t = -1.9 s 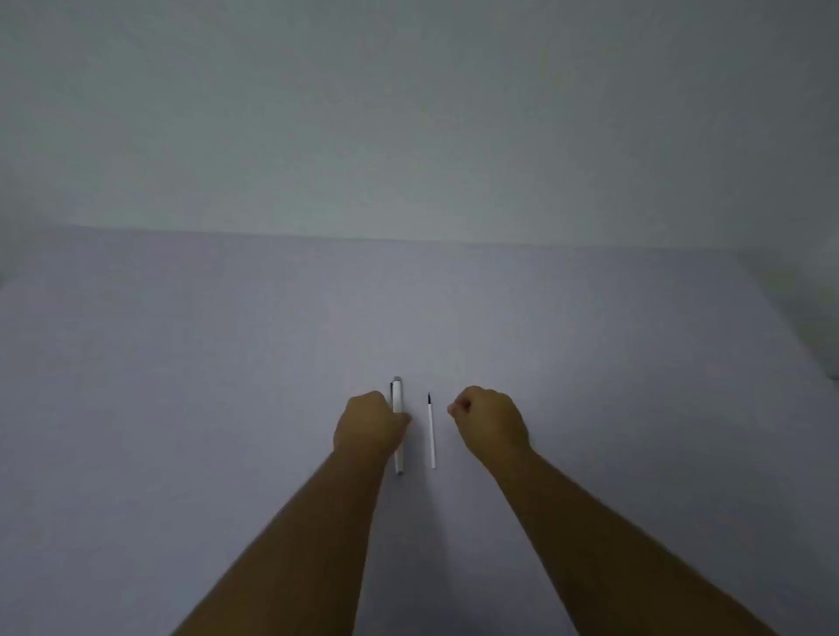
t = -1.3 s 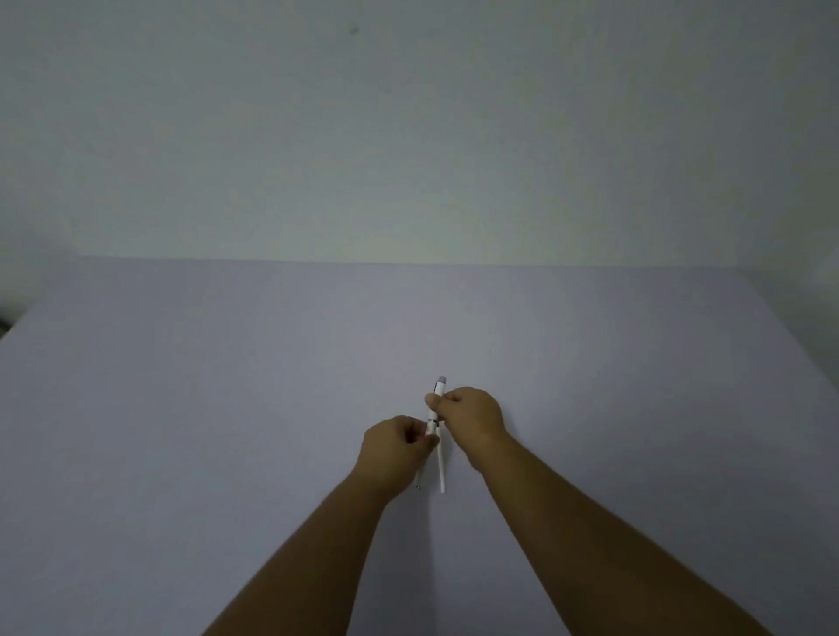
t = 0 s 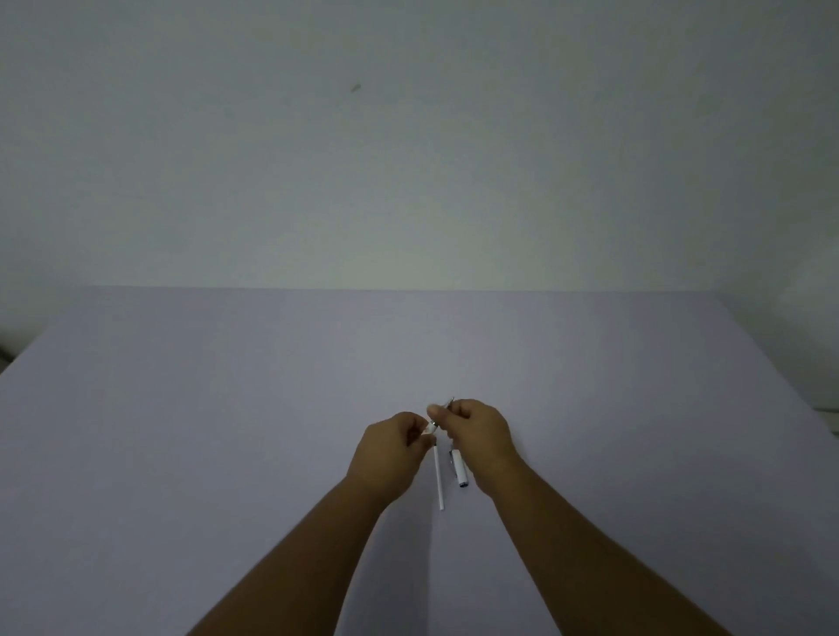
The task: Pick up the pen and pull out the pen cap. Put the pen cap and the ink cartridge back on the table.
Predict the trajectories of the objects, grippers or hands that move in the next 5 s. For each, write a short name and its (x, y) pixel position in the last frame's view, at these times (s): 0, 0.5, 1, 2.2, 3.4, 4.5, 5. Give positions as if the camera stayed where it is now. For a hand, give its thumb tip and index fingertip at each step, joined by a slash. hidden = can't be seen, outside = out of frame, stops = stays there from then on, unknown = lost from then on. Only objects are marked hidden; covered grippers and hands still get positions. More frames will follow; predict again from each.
white pen barrel: (426, 433) (429, 431) (425, 427) (429, 423) (426, 407) (426, 438) (434, 436)
silver pen tip section: (442, 413) (446, 424) (446, 422) (450, 419) (460, 384) (470, 466) (468, 465)
clear ink cartridge with black and yellow band: hidden hidden hidden hidden (441, 395) (438, 420) (463, 407)
left hand: (430, 429)/(428, 435) (428, 423)/(434, 435) (422, 419)/(426, 432) (428, 414)/(429, 428) (426, 401)/(442, 394) (429, 432)/(439, 427) (437, 429)/(448, 426)
right hand: (429, 402)/(435, 424) (444, 415)/(444, 417) (437, 407)/(440, 421) (447, 409)/(449, 413) (459, 380)/(457, 370) (475, 452)/(479, 448) (475, 387)/(473, 393)

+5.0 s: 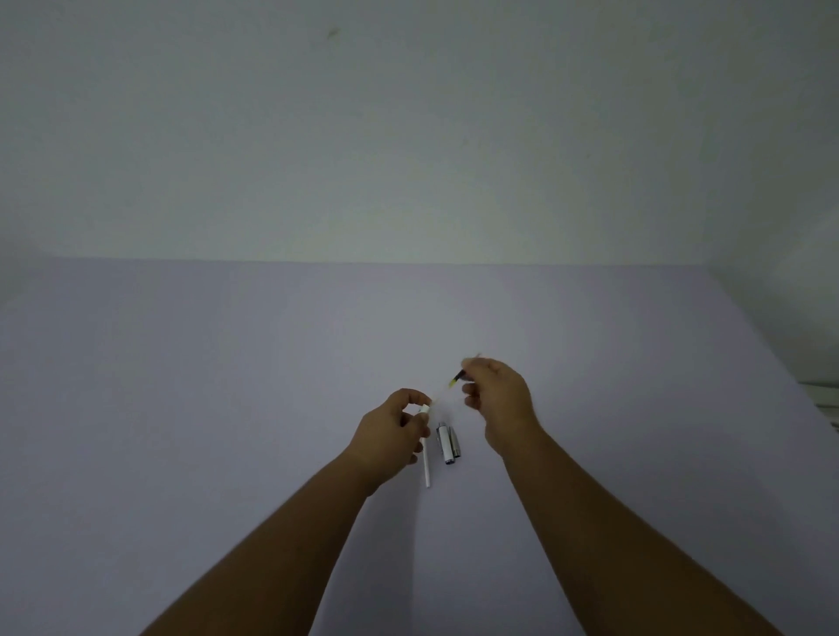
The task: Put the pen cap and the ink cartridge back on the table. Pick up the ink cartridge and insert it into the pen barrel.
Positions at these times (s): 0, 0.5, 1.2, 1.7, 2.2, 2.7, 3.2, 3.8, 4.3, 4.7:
white pen barrel: (419, 414) (405, 418) (391, 420) (379, 434) (406, 433) (418, 425) (407, 424) (407, 426) (415, 423) (417, 422)
silver pen tip section: (455, 442) (455, 442) (455, 442) (455, 442) (455, 442) (455, 442) (457, 444) (458, 374) (434, 399) (437, 405)
white ink cartridge: (425, 451) (425, 451) (425, 451) (418, 425) (431, 404) (430, 409) (418, 407) (420, 411) (420, 415) hidden
clear ink cartridge with black and yellow band: (451, 384) (473, 446) hidden hidden hidden (466, 447) stops
left hand: (423, 407)/(434, 404) (407, 418)/(412, 410) (394, 419)/(397, 411) (384, 435)/(384, 430) (412, 433)/(415, 431) (426, 424)/(429, 416) (415, 418)/(422, 405) (413, 424)/(423, 410) (419, 423)/(422, 409) (420, 423)/(422, 423)
right hand: (463, 364)/(461, 369) (458, 419)/(470, 436) (431, 418)/(435, 426) (418, 409)/(420, 424) (436, 395)/(432, 407) (439, 389)/(440, 403) (455, 428)/(465, 439) (462, 366)/(456, 367) (437, 390)/(436, 388) (431, 392)/(431, 396)

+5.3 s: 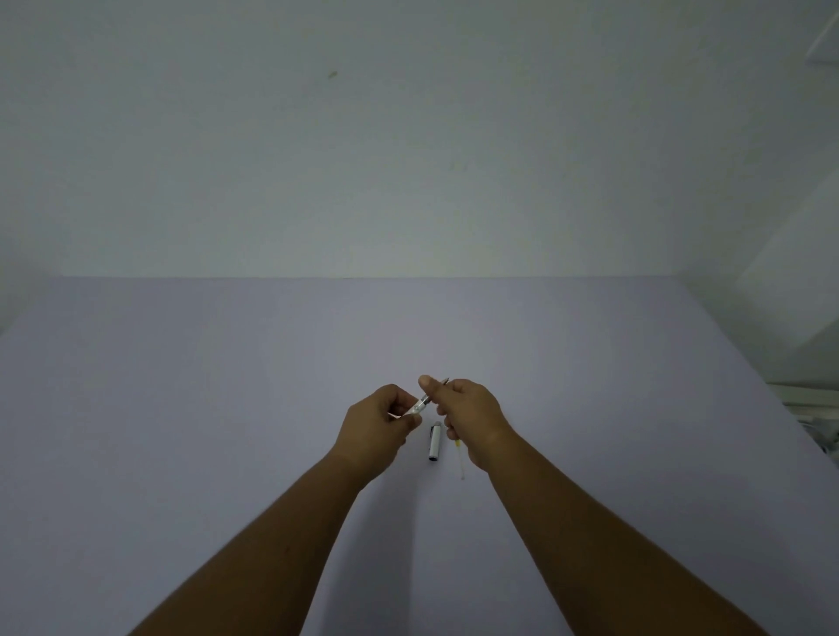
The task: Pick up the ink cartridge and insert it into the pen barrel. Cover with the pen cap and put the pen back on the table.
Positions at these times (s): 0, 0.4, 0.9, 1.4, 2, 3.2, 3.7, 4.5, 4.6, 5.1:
white pen barrel: (412, 412) (412, 409) (419, 411) (417, 406) (420, 402) (416, 397) (392, 424) (392, 429) (392, 431) (408, 440)
white pen cap with clip: (435, 442) (435, 442) (435, 442) (435, 442) (435, 442) (435, 442) (433, 443) (423, 437) (424, 433) (434, 353)
silver pen tip section: (433, 395) (432, 390) (440, 391) (439, 387) (441, 382) (436, 374) (402, 378) (399, 382) (397, 384) (419, 390)
left hand: (415, 412)/(417, 411) (414, 410)/(415, 410) (420, 412)/(421, 410) (421, 405)/(421, 404) (423, 402)/(423, 399) (420, 399)/(421, 397) (404, 408)/(404, 397) (401, 412)/(403, 406) (402, 415)/(403, 408) (420, 424)/(422, 419)
right hand: (423, 375)/(428, 398) (424, 374)/(420, 387) (424, 377)/(436, 400) (425, 377)/(430, 393) (424, 368)/(429, 385) (427, 364)/(424, 375) (441, 426)/(443, 437) (422, 430)/(437, 438) (421, 425)/(433, 447) (431, 355)/(426, 356)

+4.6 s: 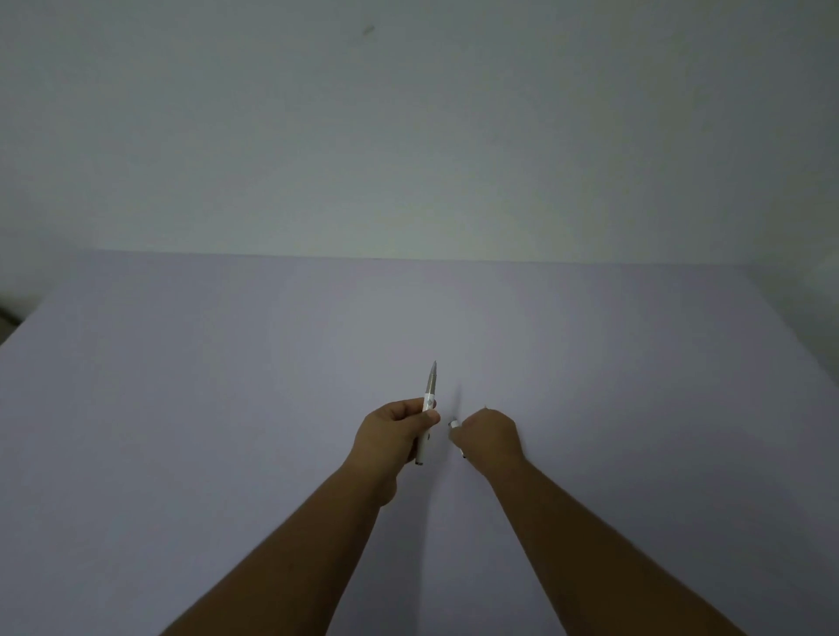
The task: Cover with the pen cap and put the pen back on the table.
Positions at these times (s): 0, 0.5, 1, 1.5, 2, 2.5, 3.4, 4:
white pen barrel: (425, 428) (442, 439) (446, 433) (450, 431) (459, 458) stops
white pen cap with clip: (456, 429) (474, 347) (461, 370) (461, 370) (448, 407) (460, 412) stops
silver pen tip section: (431, 378) (455, 386) hidden hidden hidden hidden hidden hidden
left hand: (435, 412)/(437, 404) (456, 423)/(457, 417) (456, 414)/(460, 413) (456, 413)/(462, 410) (462, 440)/(454, 438) (467, 442)/(458, 437) (462, 442)/(451, 438) (462, 441)/(445, 435)
right hand: (452, 420)/(464, 443) (469, 348)/(464, 349) (457, 373)/(451, 372) (458, 370)/(453, 368) (501, 436)/(495, 439) (492, 444)/(487, 439) (482, 442)/(483, 438) (485, 440)/(486, 436)

